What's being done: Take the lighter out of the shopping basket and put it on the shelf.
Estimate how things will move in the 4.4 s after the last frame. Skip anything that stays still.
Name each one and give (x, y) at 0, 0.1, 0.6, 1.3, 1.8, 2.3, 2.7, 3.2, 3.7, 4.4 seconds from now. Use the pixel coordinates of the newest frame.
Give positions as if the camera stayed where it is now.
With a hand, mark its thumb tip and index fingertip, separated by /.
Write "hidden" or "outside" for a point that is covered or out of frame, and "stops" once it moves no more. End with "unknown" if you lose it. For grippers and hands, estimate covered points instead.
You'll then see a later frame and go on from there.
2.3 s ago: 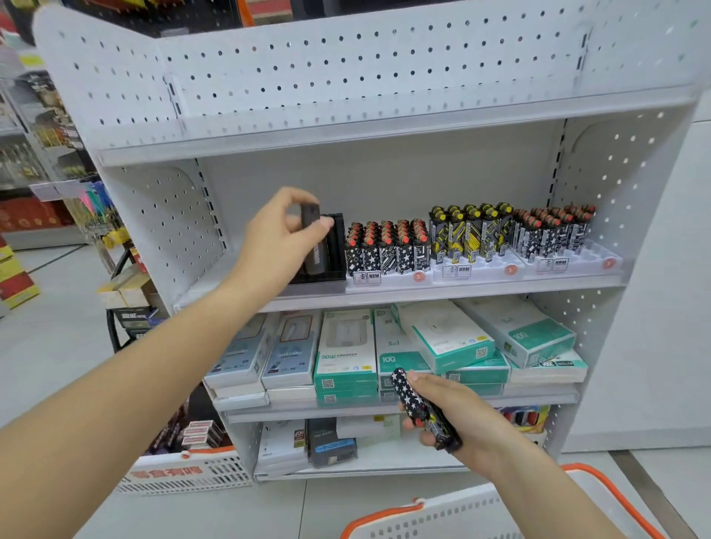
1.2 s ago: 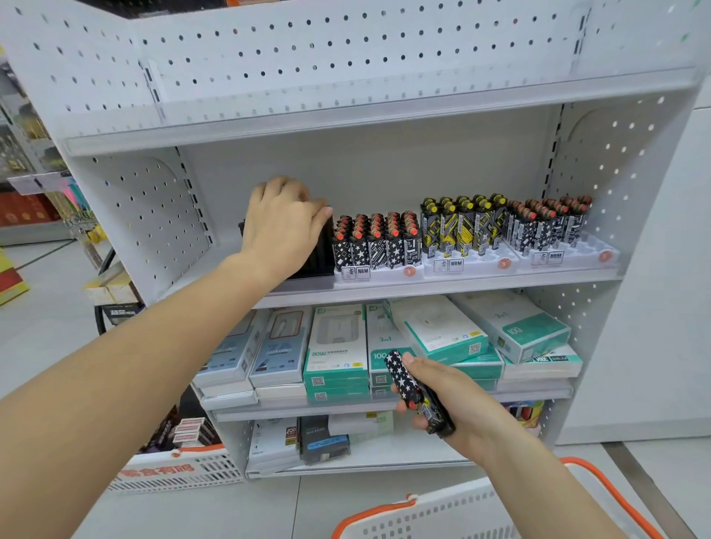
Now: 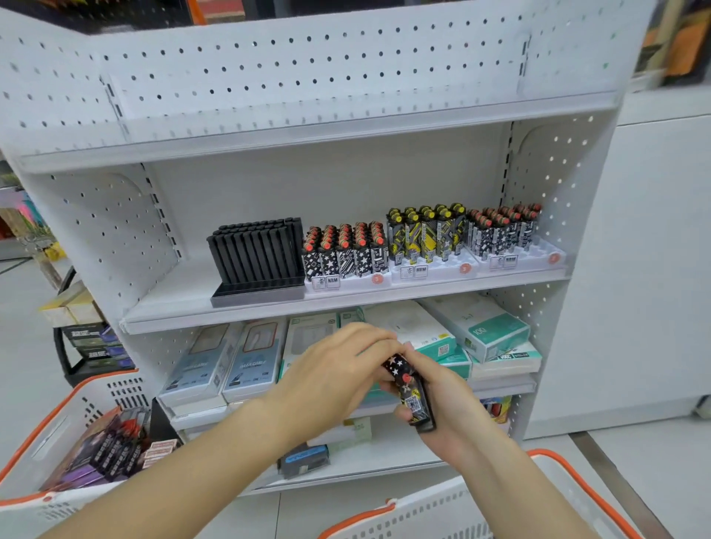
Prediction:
star-patterned lighter with red button: (399, 370) (410, 345) (485, 210) (517, 225) hidden hidden hidden hidden hidden hidden
yellow and black patterned lighter: (414, 400) (431, 390) (549, 351) (590, 346) (582, 322) (525, 327) (442, 218) (458, 227) (456, 233) hidden
black lighter with white calligraphy: (427, 418) (442, 411) (537, 380) (562, 376) (559, 357) (523, 365) (509, 364) (523, 361) (513, 349) (418, 342)
left hand: (384, 367)/(398, 344) (407, 349)/(413, 326) (488, 209)/(492, 183) (528, 223)/(526, 200) (538, 245)/(541, 223) (512, 305)/(514, 294) (442, 199)/(441, 188) (467, 203)/(461, 190) (464, 213)/(456, 200) (415, 324)/(419, 308)
right hand: (395, 346)/(376, 351) (416, 344)/(398, 349) (542, 319)/(531, 314) (585, 311)/(573, 305) (583, 307)/(566, 300) (531, 310)/(506, 297) (523, 320)/(493, 314) (541, 325)/(531, 329) (540, 321)/(530, 312) (430, 330)/(411, 329)

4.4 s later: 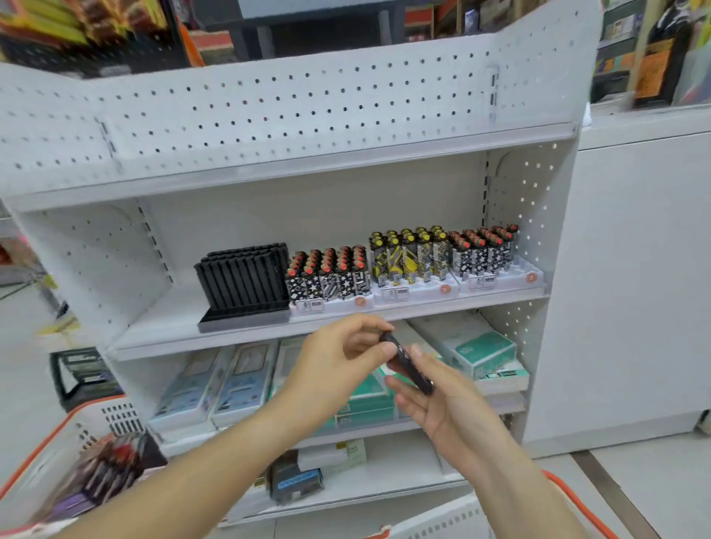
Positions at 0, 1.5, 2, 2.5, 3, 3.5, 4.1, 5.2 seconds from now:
black lighter with white calligraphy: (407, 362) outside outside stops
left hand: (394, 347)/(397, 331) outside/(442, 527) outside outside outside outside outside outside
right hand: (409, 352)/(392, 351) outside outside outside outside outside outside outside

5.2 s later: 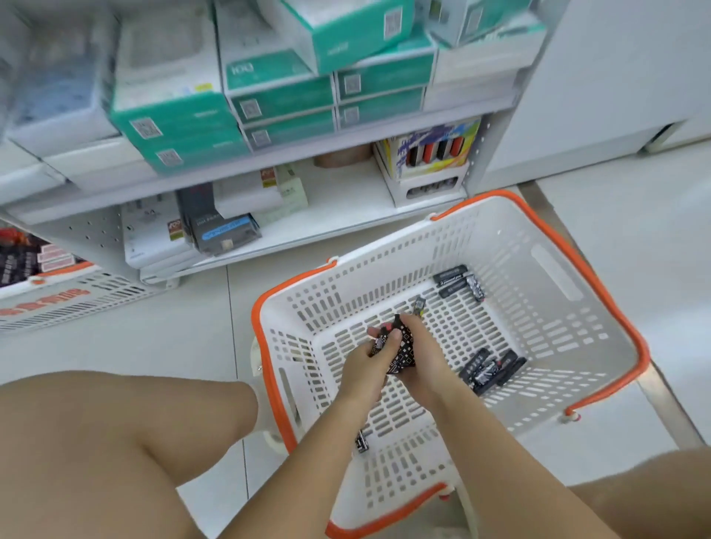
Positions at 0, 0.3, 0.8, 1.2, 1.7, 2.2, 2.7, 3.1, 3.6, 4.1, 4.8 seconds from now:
black lighter with white lettering: (381, 380) (380, 375) (332, 267) (255, 160) outside hidden outside outside outside outside outside
black-and-white patterned lighter with red button: (402, 349) (401, 313) (448, 238) (356, 191) (279, 92) (246, 141) (252, 145) (256, 125) (284, 112) stops
black-and-white line-patterned lighter: hidden hidden hidden (374, 250) (294, 175) (272, 213) (272, 213) (264, 180) (283, 169) (291, 165) (283, 163)
black lighter with white digits: hidden hidden (470, 190) (311, 127) outside (185, 82) (205, 82) (270, 77) (296, 73) (307, 65) (302, 64)
left hand: (398, 328)/(401, 346) (374, 271)/(410, 303) (335, 221)/(340, 197) (244, 70)/(238, 34) (164, 71)/outside unknown
right hand: (399, 315)/(379, 331) (388, 279)/(377, 293) (410, 189)/(426, 198) (249, 175)/(255, 168) (107, 13)/(140, 59) (105, 140)/(144, 141) (122, 121)/(162, 135) (201, 50)/(187, 85) (231, 44)/(210, 65) (240, 36)/(218, 55) (232, 39)/(213, 52)

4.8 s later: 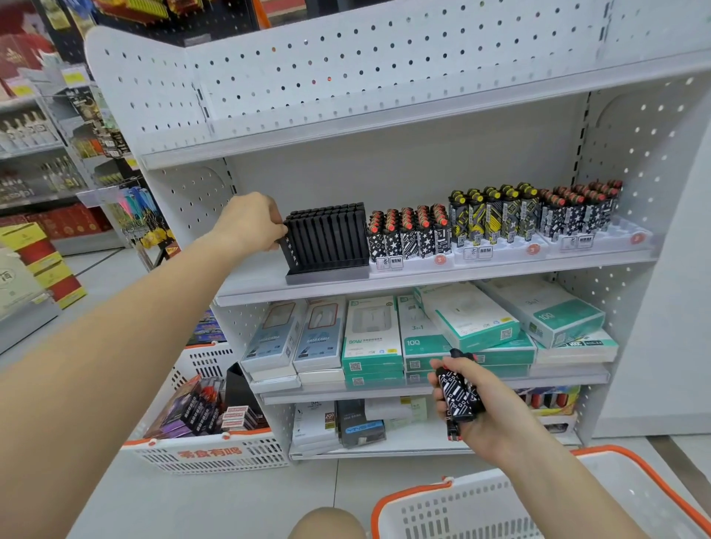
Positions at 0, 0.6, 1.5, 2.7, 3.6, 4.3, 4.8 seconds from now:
black-and-white patterned lighter with red button: (457, 395) (449, 392) (491, 339) (639, 182) (623, 192) hidden hidden
black-and-white line-patterned lighter: (452, 422) (450, 423) (516, 389) (707, 344) outside (694, 319) (669, 273)
black lighter with white digits: (467, 377) (468, 383) (529, 348) outside outside outside outside
speckled black-and-white lighter with red button: hidden (476, 400) (547, 354) outside outside outside outside
left hand: (278, 228)/(278, 229) (422, 376)/(424, 360) (494, 353)/(491, 333) (657, 162)/(642, 155) (641, 171)/(621, 167) (693, 217)/(691, 216) (666, 270)/(667, 256)
right hand: (435, 362)/(425, 365) (441, 368)/(429, 366) (495, 335)/(485, 324) (679, 293)/(677, 281) (687, 289)/(686, 278) (696, 298)/(694, 265) (689, 280)/(679, 263)

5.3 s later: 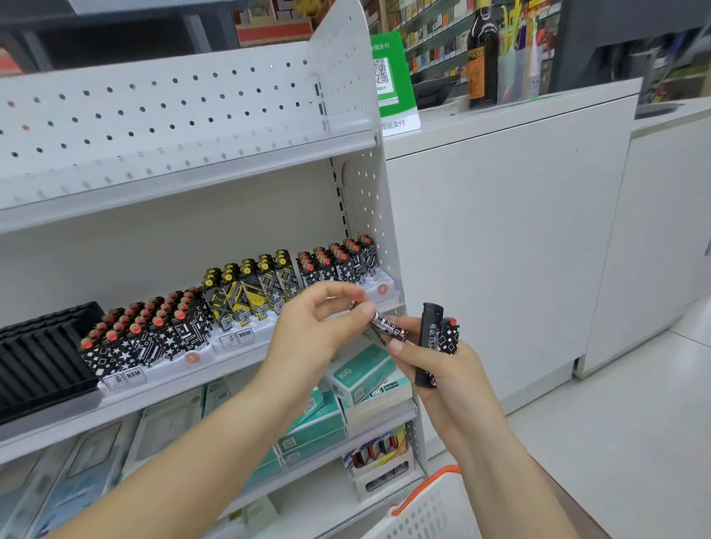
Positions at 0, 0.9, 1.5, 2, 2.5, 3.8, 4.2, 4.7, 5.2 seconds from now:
black-and-white line-patterned lighter: (383, 323) (368, 249) (372, 262) hidden hidden hidden hidden hidden hidden
black lighter with white digits: (429, 345) (457, 344) (445, 341) (437, 340) (257, 358) outside outside outside hidden
speckled black-and-white lighter with red button: (449, 341) (476, 340) (472, 348) (460, 344) (339, 387) (250, 428) (280, 390) (357, 363) (358, 261)
left hand: (378, 308)/(366, 294) (373, 227)/(365, 225) (377, 235)/(366, 241) (422, 296)/(432, 289) (243, 341)/(242, 318) outside (137, 330)/(136, 359) (346, 353)/(342, 340) (358, 240)/(355, 232)
right hand: (387, 348)/(387, 328) (421, 341)/(421, 320) (431, 336)/(419, 327) (421, 334)/(412, 336) (295, 368)/(286, 376) (239, 415)/(230, 420) (280, 385)/(260, 388) (345, 371)/(347, 344) (397, 397)/(392, 373)

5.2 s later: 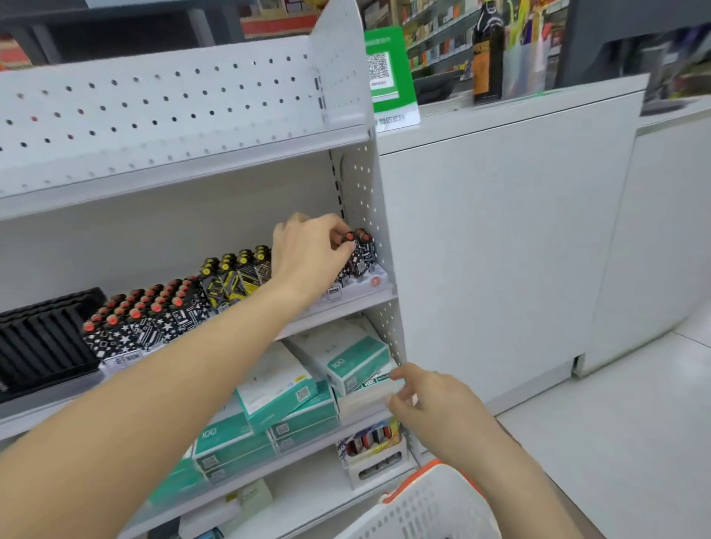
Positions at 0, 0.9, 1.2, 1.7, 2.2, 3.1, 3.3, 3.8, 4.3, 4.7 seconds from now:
left hand: (352, 233)/(350, 225) (329, 422)/(347, 410) outside outside outside outside outside outside outside/(123, 526) outside
right hand: (385, 386)/(382, 363) (390, 484)/(398, 463) outside outside outside outside outside outside outside (86, 517)/(117, 496)

